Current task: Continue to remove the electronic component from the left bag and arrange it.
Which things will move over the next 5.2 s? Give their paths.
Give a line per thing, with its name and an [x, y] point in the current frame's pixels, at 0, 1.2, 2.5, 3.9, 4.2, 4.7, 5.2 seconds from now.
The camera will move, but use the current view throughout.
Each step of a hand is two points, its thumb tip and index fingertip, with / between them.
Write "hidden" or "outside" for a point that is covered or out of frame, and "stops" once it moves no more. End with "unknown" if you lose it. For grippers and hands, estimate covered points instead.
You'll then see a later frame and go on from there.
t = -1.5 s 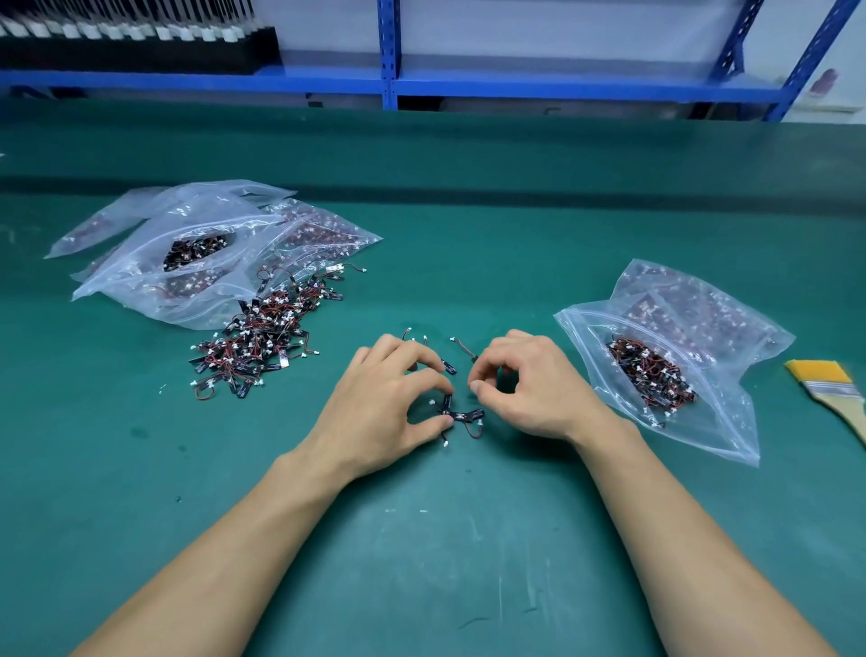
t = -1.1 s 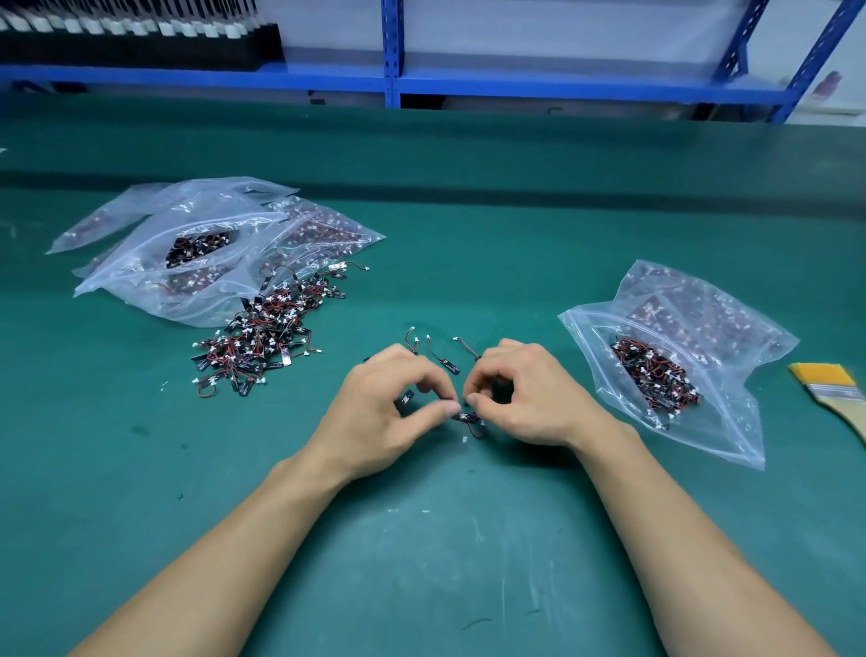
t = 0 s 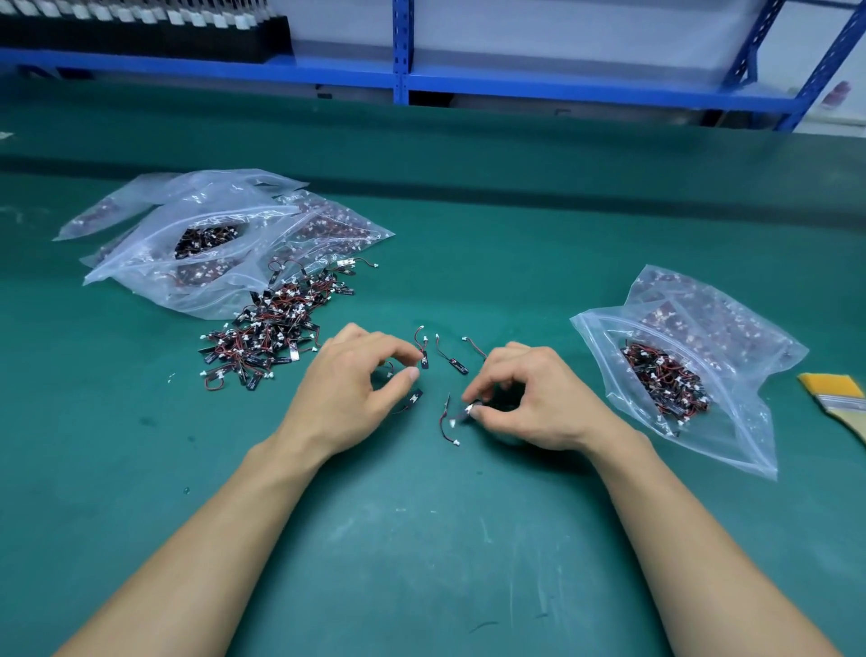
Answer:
left hand: [416, 369]/[420, 363] [404, 381]/[411, 378] [353, 342]/[371, 335] [362, 349]/[377, 324] [370, 338]/[377, 318] [360, 342]/[377, 322] [355, 346]/[376, 322]
right hand: [473, 412]/[465, 403] [498, 393]/[508, 397] [506, 372]/[493, 373] [511, 366]/[506, 365] [507, 369]/[505, 365] [514, 364]/[506, 365] [516, 364]/[504, 364]

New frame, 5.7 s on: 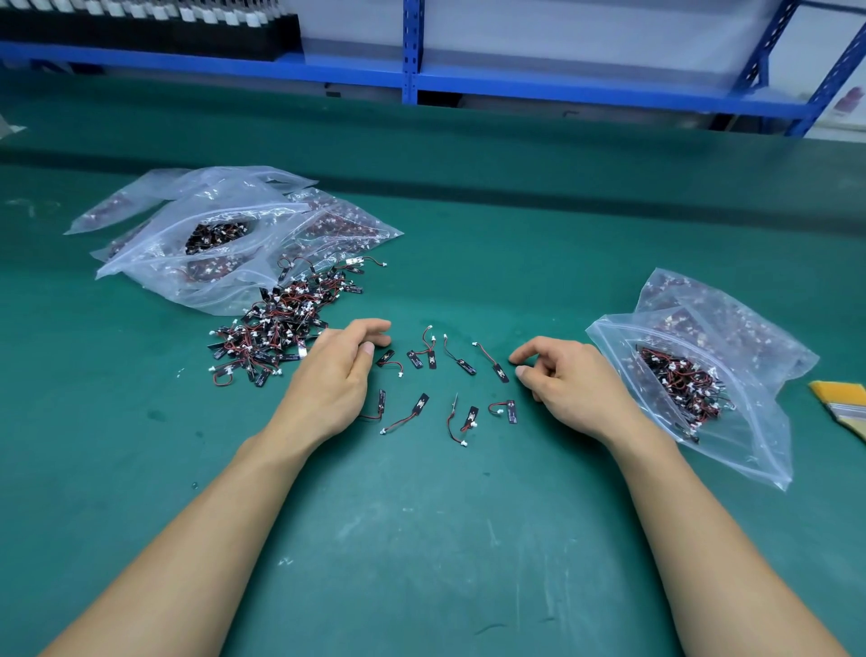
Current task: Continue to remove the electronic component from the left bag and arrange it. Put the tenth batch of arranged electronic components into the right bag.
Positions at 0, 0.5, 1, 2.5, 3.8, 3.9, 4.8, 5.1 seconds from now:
bunch of small wired components: [441, 386] [441, 386] [441, 386] [465, 397] [452, 391] [450, 389] [433, 401] [437, 395]
left hand: [364, 343]/[387, 323] [364, 342]/[387, 324] [365, 343]/[388, 324] [512, 427]/[488, 341] [475, 402]/[464, 385] [467, 393]/[456, 382] [439, 383]/[431, 348] [461, 416]/[457, 382]
right hand: [522, 368]/[513, 368] [519, 378]/[511, 366] [513, 403]/[501, 372] [517, 363]/[502, 358] stops

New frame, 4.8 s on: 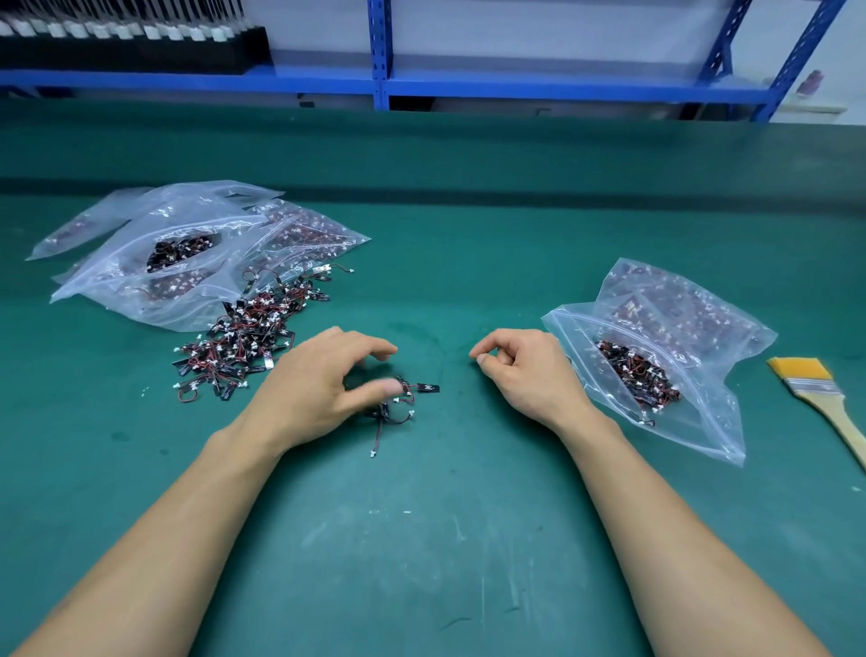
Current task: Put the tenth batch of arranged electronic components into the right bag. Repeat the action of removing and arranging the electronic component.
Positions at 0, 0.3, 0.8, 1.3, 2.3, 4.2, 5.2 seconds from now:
bunch of small wired components: [396, 402] [402, 396] [425, 344] [651, 346] hidden hidden hidden
left hand: [399, 384]/[394, 351] [424, 415]/[422, 382] [441, 349]/[447, 347] [659, 348]/[653, 335] [396, 339]/[391, 366] [482, 353]/[495, 335] [412, 385]/[411, 345]
right hand: [487, 356]/[476, 366] [486, 358]/[474, 367] [482, 361]/[472, 370] [475, 390]/[473, 354] [476, 365]/[469, 370] stops

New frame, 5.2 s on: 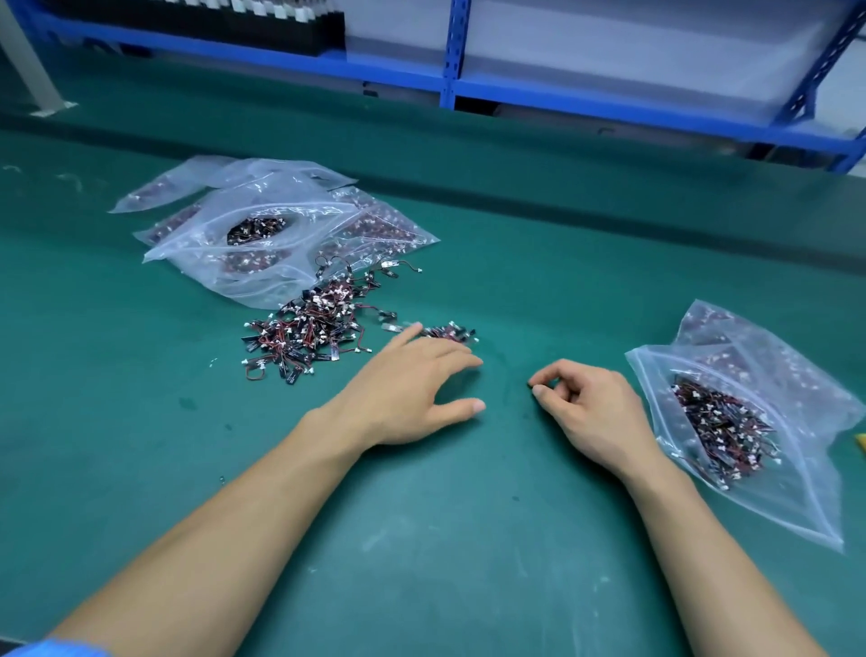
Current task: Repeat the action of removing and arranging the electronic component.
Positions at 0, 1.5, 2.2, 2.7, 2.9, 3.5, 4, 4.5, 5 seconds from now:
tangled cluster of wired components: [447, 333] [477, 378] [463, 370] [445, 359] [449, 361] [412, 315] [395, 324] [379, 334] [379, 334]
small black component with red wire: hidden hidden [506, 390] [511, 368] [504, 373] [512, 373] [522, 373] hidden hidden
small black component with red wire: hidden hidden hidden [451, 378] [451, 378] [451, 378] [451, 378] [493, 377] [470, 371]
left hand: [482, 401]/[481, 358] [424, 362]/[435, 359] [418, 351]/[426, 349] [398, 331]/[402, 314] [441, 359]/[449, 334] [400, 308]/[404, 304] [430, 351]/[434, 340] [484, 396]/[498, 367] [452, 364]/[452, 342]
right hand: [538, 390]/[537, 393] [495, 402]/[497, 401] [521, 399]/[521, 399] [525, 395]/[526, 392] [518, 391]/[520, 386] [520, 386]/[515, 383] [528, 382]/[524, 384] [521, 382]/[515, 373] [482, 402]/[476, 368]

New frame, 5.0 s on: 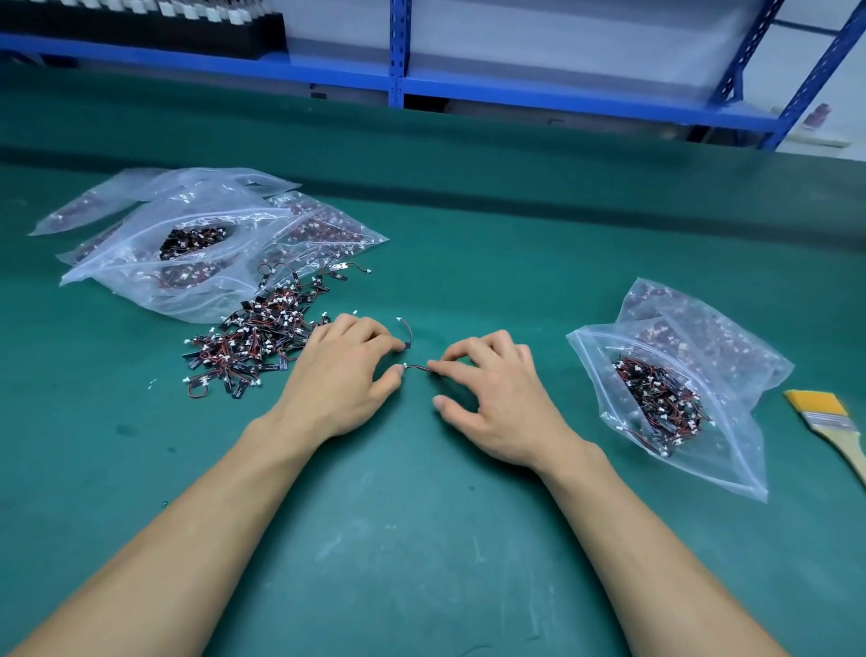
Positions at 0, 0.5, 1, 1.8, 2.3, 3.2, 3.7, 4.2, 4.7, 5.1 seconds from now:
small black component with red wire: [421, 367] [432, 373] [457, 370] stops
small black component with red wire: [406, 335] [403, 332] [427, 359] stops
small black component with red wire: hidden hidden hidden hidden [345, 344] [377, 339] [398, 360] stops
left hand: [403, 362]/[403, 340] [408, 371]/[407, 341] [439, 402]/[444, 364] [404, 367]/[409, 343] [339, 343]/[349, 330] [352, 345]/[381, 306] [362, 360]/[382, 322] [335, 333]/[341, 330] [295, 290]/[301, 269] [331, 302]/[332, 279]
right hand: [433, 397]/[427, 364] [445, 385]/[439, 368] [466, 374]/[463, 360] [487, 372]/[478, 370] [489, 370]/[482, 372] [489, 365]/[484, 364] [489, 365]/[483, 367] [494, 363]/[487, 361] [501, 354]/[493, 352] [499, 354]/[492, 356]

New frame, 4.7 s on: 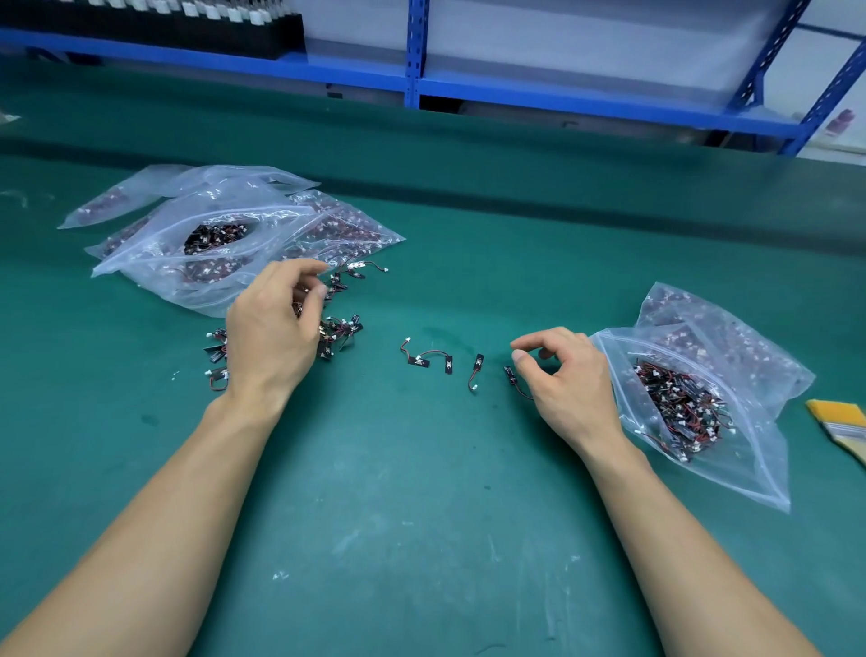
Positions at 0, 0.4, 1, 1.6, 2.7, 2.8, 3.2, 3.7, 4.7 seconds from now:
small black component with red wire: hidden [364, 322] [378, 362] stops
small clump of wired components: hidden hidden hidden [339, 313] [405, 405] [417, 408] [422, 407] [419, 433] [420, 435]
left hand: [317, 286]/[323, 266] [352, 300]/[353, 276] [353, 327]/[366, 301] [339, 305]/[343, 300] [402, 386]/[406, 378] [407, 386]/[410, 377] [415, 394]/[423, 370] [398, 388]/[400, 357] [412, 438]/[427, 412]
right hand: [518, 355]/[510, 353] [516, 355]/[510, 357] [515, 357]/[508, 360] [515, 356]/[509, 358] [501, 357]/[496, 354] [471, 372]/[470, 356] [433, 403]/[433, 377] [445, 388]/[452, 399] [444, 411]/[435, 408]

